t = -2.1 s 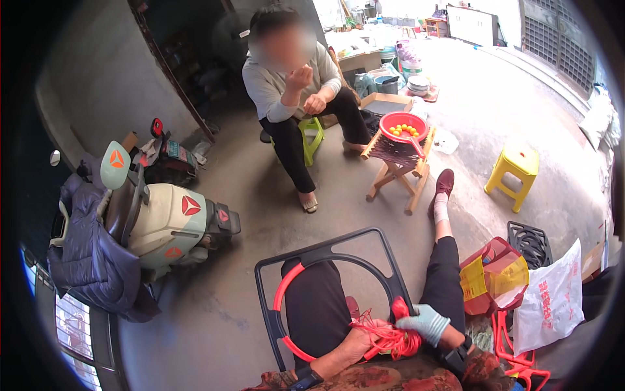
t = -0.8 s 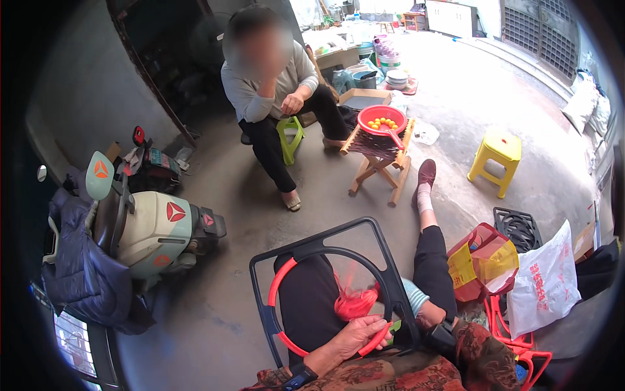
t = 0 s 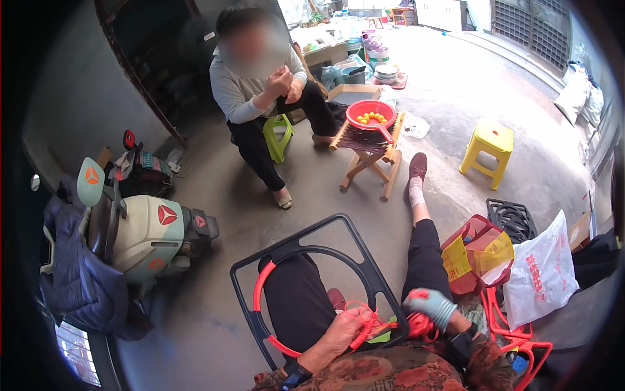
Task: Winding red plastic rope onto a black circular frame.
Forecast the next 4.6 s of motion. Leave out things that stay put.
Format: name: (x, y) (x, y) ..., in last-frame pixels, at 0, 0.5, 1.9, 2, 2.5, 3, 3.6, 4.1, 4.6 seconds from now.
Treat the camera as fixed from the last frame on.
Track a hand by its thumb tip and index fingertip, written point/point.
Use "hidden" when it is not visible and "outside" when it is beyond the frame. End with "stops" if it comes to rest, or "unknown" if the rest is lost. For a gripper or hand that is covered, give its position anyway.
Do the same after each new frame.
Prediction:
bundle of red plastic rope: (420, 323) (457, 290) (391, 336) (392, 337) (458, 297) (499, 311) (420, 307) (400, 265) (387, 319)
left hand: (366, 314)/(370, 317) (360, 308)/(365, 311) (368, 316)/(373, 314) (366, 315)/(370, 315) (368, 318)/(375, 322) (365, 313)/(373, 316) (365, 307)/(376, 313) (377, 316)/(384, 323) (373, 311)/(378, 313)
right hand: (412, 304)/(408, 302) (478, 264)/(471, 268) (379, 328)/(384, 327) (381, 321)/(382, 321) (482, 267)/(469, 269) (511, 269)/(504, 273) (409, 292)/(404, 290) (391, 271)/(395, 260) (388, 284)/(372, 289)

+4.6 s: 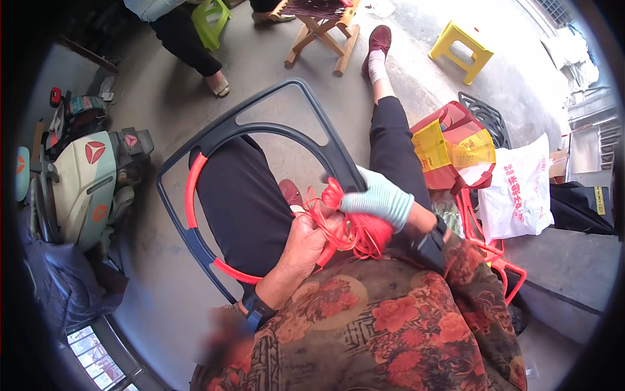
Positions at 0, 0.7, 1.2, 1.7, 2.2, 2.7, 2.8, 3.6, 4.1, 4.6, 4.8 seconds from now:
black plastic frame with circular ring: (264, 195) (262, 201) (255, 196) (266, 196) (255, 204) (253, 203) (253, 204) (270, 195) (258, 202) (258, 200) (255, 205)
bundle of red plastic rope: (357, 225) (468, 189) (432, 185) (356, 223) (352, 238) (449, 193) (468, 199) (308, 190) (356, 239) (352, 226) (392, 198)
left hand: (338, 213)/(343, 215) (325, 212)/(332, 219) (327, 211)/(333, 217) (347, 221)/(356, 214) (332, 215)/(338, 215) (325, 211)/(334, 214) (324, 211)/(334, 214) (344, 220)/(353, 221) (330, 213)/(335, 209) (328, 212)/(335, 208) (326, 215)/(334, 216)
right hand: (356, 175)/(334, 182) (458, 165)/(466, 163) (435, 173)/(435, 163) (353, 165)/(326, 179) (356, 230)/(357, 217) (471, 155)/(460, 159) (485, 159)/(476, 161) (341, 160)/(334, 160) (354, 224)/(352, 215) (363, 188)/(345, 193) (405, 168)/(392, 173)

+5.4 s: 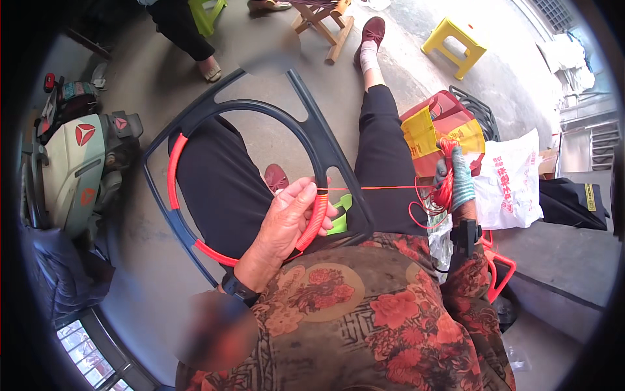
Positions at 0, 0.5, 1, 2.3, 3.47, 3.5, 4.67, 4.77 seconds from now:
bundle of red plastic rope: (445, 182) (292, 173) (343, 191) (326, 237) (461, 174) (461, 175) (336, 225) (336, 224)
left hand: (310, 186)/(325, 187) (327, 202)/(335, 208) (322, 197)/(326, 199) (308, 192)/(316, 201) (308, 195)/(317, 191) (307, 194)/(318, 191) (315, 197)/(319, 196) (317, 198)/(318, 197)
right hand: (454, 148)/(440, 149) (331, 140)/(325, 138) (369, 161)/(343, 151) (331, 228)/(323, 226) (477, 139)/(462, 136) (477, 139)/(461, 136) (335, 209)/(341, 195) (340, 211)/(349, 193)

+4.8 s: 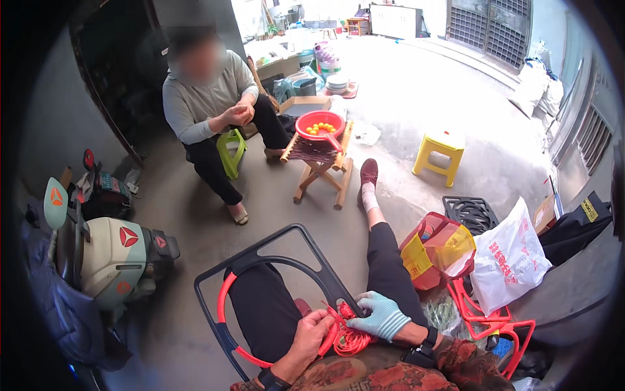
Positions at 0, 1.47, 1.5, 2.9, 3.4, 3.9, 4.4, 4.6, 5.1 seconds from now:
bundle of red plastic rope: (349, 333) (406, 283) (398, 282) (455, 278) (409, 267) (333, 324) (346, 320) (351, 341) (451, 291)
left hand: (332, 317)/(333, 316) (326, 312)/(331, 317) (326, 312)/(332, 317) (332, 310)/(337, 314) (329, 311)/(336, 313) (335, 322)/(348, 326) (336, 319)/(336, 318) (332, 317)/(335, 317) (327, 314)/(331, 319)
right hand: (350, 324)/(357, 310) (408, 262)/(408, 258) (394, 269)/(400, 259) (454, 248)/(438, 251) (404, 271)/(411, 257) (344, 266)/(319, 280) (338, 309)/(333, 302) (351, 336)/(355, 330) (463, 251)/(451, 257)

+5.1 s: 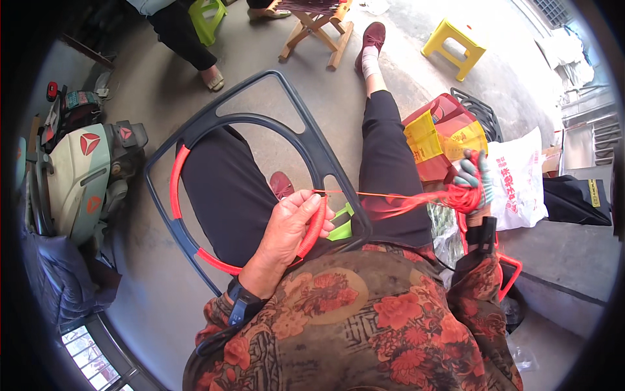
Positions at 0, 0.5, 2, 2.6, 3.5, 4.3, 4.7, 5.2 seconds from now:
black plastic frame with circular ring: (251, 188) (253, 182) (255, 186) (261, 177) (255, 184) (263, 178) stops
bundle of red plastic rope: (462, 195) (433, 167) (475, 191) (294, 177) (414, 163) (343, 136) (342, 197) (357, 214)
left hand: (315, 196)/(320, 203) (318, 195)/(321, 198) (322, 194)/(328, 201) (333, 199)/(342, 202) (321, 192)/(328, 195) (331, 195)/(338, 201) (324, 198)/(331, 191) (324, 188)/(332, 185)
right hand: (484, 154)/(470, 154) (432, 147)/(433, 138) (494, 158)/(483, 160) (331, 141)/(317, 149) (450, 144)/(437, 149) (353, 129)/(356, 120) (332, 161)/(320, 158) (370, 176)/(359, 180)

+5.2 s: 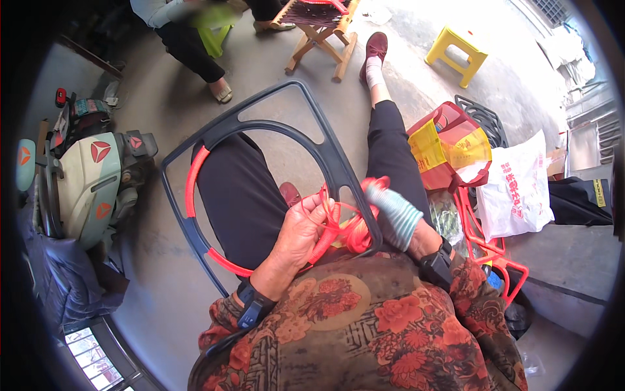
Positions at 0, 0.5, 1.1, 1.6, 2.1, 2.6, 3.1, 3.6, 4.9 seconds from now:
black plastic frame with circular ring: (264, 194) (262, 194) (268, 194) (258, 192) (265, 195) (253, 190) (263, 193) (253, 201) (257, 200)
bundle of red plastic rope: (359, 223) (461, 195) (310, 202) (343, 237) (449, 191) (459, 177) (369, 140) (345, 212) (508, 187)
left hand: (326, 199)/(334, 196) (324, 200)/(335, 205) (338, 214)/(349, 214) (326, 202)/(330, 203) (330, 201)/(340, 205) (322, 198)/(327, 204) (339, 206)/(347, 210) (330, 202)/(335, 201) (318, 202)/(325, 201)
right hand: (371, 186)/(361, 190) (472, 157)/(457, 165) (327, 158)/(311, 172) (346, 231)/(347, 223) (469, 156)/(457, 158) (479, 151)/(475, 151) (362, 139)/(365, 131) (330, 187)/(325, 177) (509, 166)/(512, 166)

